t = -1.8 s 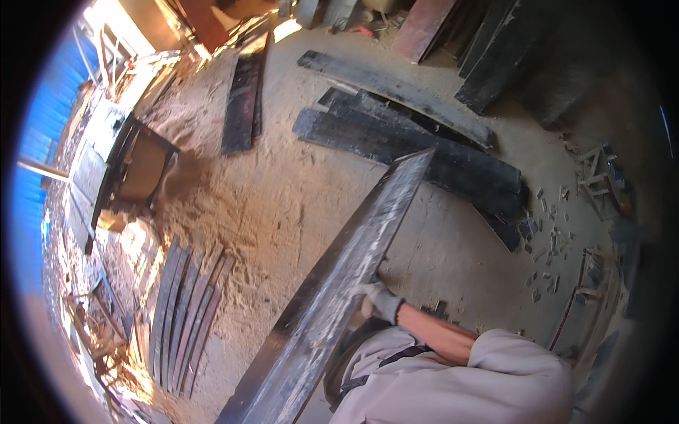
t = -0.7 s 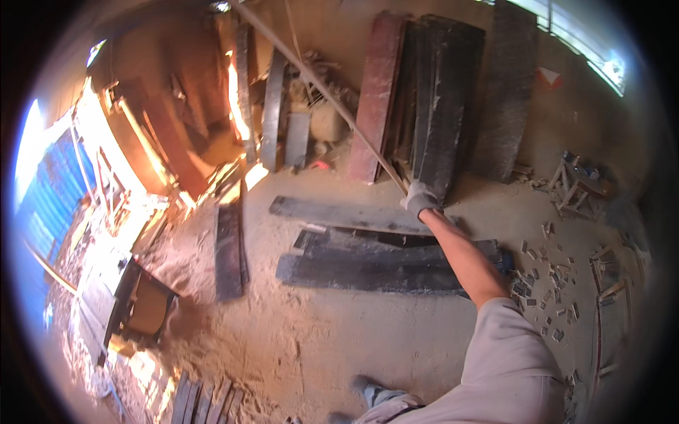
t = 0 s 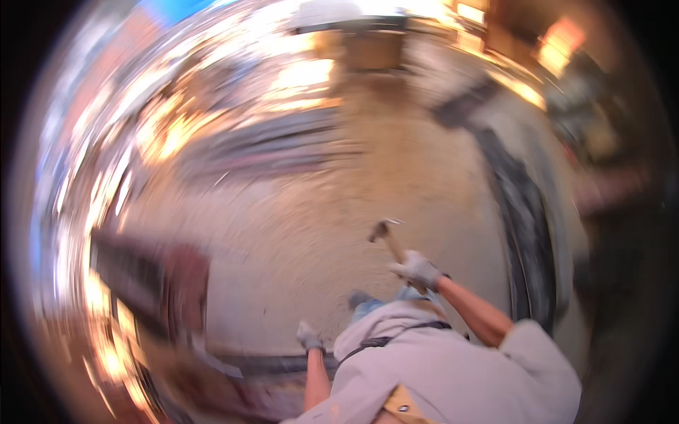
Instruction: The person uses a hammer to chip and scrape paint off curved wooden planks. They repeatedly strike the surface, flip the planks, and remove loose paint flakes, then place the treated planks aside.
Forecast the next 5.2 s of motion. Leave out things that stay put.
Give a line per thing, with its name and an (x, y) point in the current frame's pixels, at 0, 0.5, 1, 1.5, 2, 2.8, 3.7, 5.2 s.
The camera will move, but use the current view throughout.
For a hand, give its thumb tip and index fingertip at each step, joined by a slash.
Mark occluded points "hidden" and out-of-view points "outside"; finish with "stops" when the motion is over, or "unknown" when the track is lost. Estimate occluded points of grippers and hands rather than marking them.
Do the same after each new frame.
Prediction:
long black plank: hidden (128, 272) (128, 272) (120, 272) (110, 277) (121, 285) (150, 281) (153, 277)
claw hammer with wooden handle: (395, 249) (249, 284) (191, 263) (170, 263) (173, 254) (135, 274) (206, 261) (200, 258)
left hand: (303, 319)/(313, 322) (221, 294)/(231, 289) (190, 301)/(192, 300) (168, 297)/(174, 303) (156, 301)/(162, 304) (186, 305)/(186, 301) (206, 313)/(215, 316) (204, 301)/(217, 306)
right hand: (394, 268)/(401, 270) (259, 291)/(260, 283) (195, 272)/(194, 272) (171, 271)/(173, 266) (167, 258)/(177, 255) (134, 282)/(138, 284) (203, 260)/(206, 262) (196, 259)/(202, 264)

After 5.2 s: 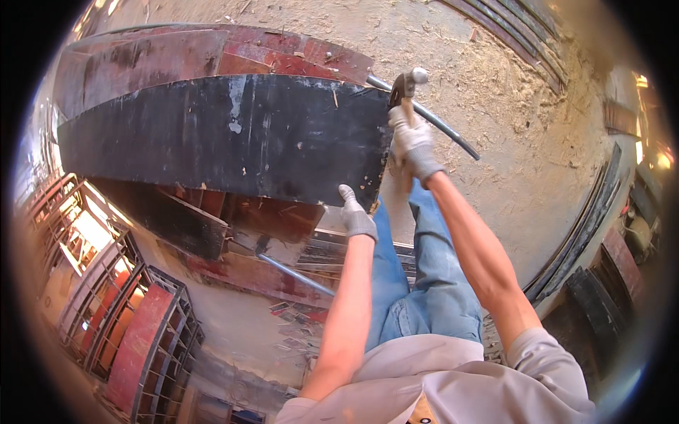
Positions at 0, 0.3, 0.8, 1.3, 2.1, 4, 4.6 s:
claw hammer with wooden handle: (405, 111) (461, 119) (438, 97) (423, 113) (428, 128) (418, 127) (430, 169)
left hand: (338, 182)/(350, 188) (337, 184)/(350, 184) (336, 182)/(350, 184) (336, 183)/(349, 187) (335, 187)/(348, 191) (335, 191)/(346, 197) (339, 195)/(351, 203)
right hand: (397, 109)/(398, 123) (445, 118)/(445, 129) (426, 104)/(431, 107) (422, 111)/(429, 128) (421, 112)/(425, 140) (411, 134)/(421, 139) (424, 172)/(430, 158)

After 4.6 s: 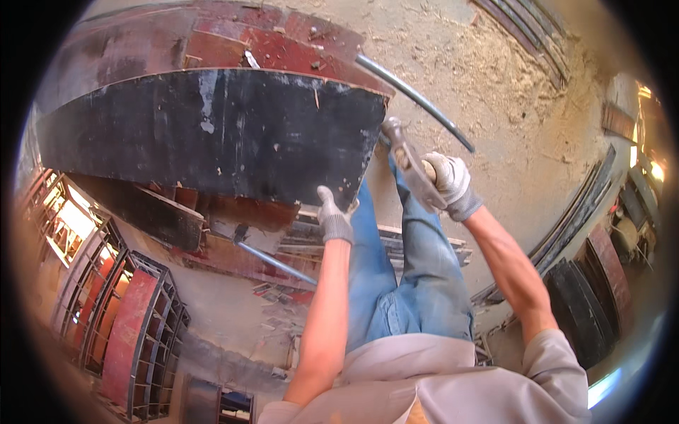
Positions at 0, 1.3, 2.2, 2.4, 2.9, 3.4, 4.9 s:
claw hammer with wooden handle: (419, 170) (419, 122) (423, 133) (449, 150) (444, 156) (462, 150) (478, 123)
left hand: (319, 185)/(331, 192) (349, 172)/(357, 163) (337, 175)/(350, 175) (337, 175)/(351, 174) (339, 177)/(352, 178) (341, 169)/(355, 173) (342, 176)/(357, 178)
right hand: (412, 172)/(420, 157) (432, 128)/(397, 124) (418, 145)/(428, 134) (428, 138)/(435, 125) (435, 171)/(430, 172) (472, 142)/(461, 140) (474, 122)/(446, 136)

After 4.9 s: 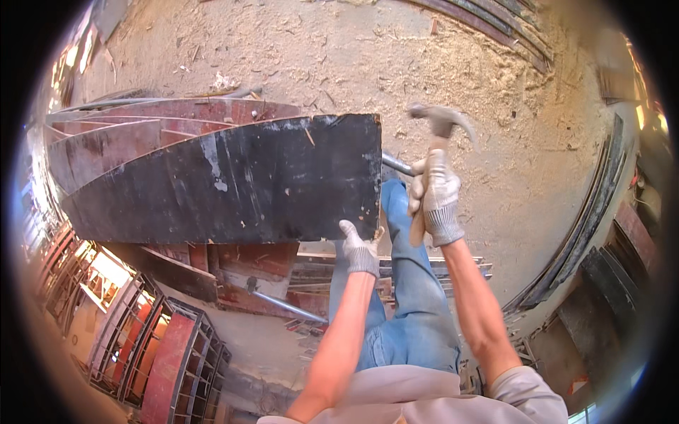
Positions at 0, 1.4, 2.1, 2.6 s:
long black plank: (225, 185) (200, 237) hidden hidden
claw hammer with wooden handle: (437, 148) (421, 140) hidden hidden
left hand: (339, 217)/(356, 215) (346, 294)/(359, 275) unknown
right hand: (431, 149)/(410, 169) (410, 160)/(397, 147) unknown

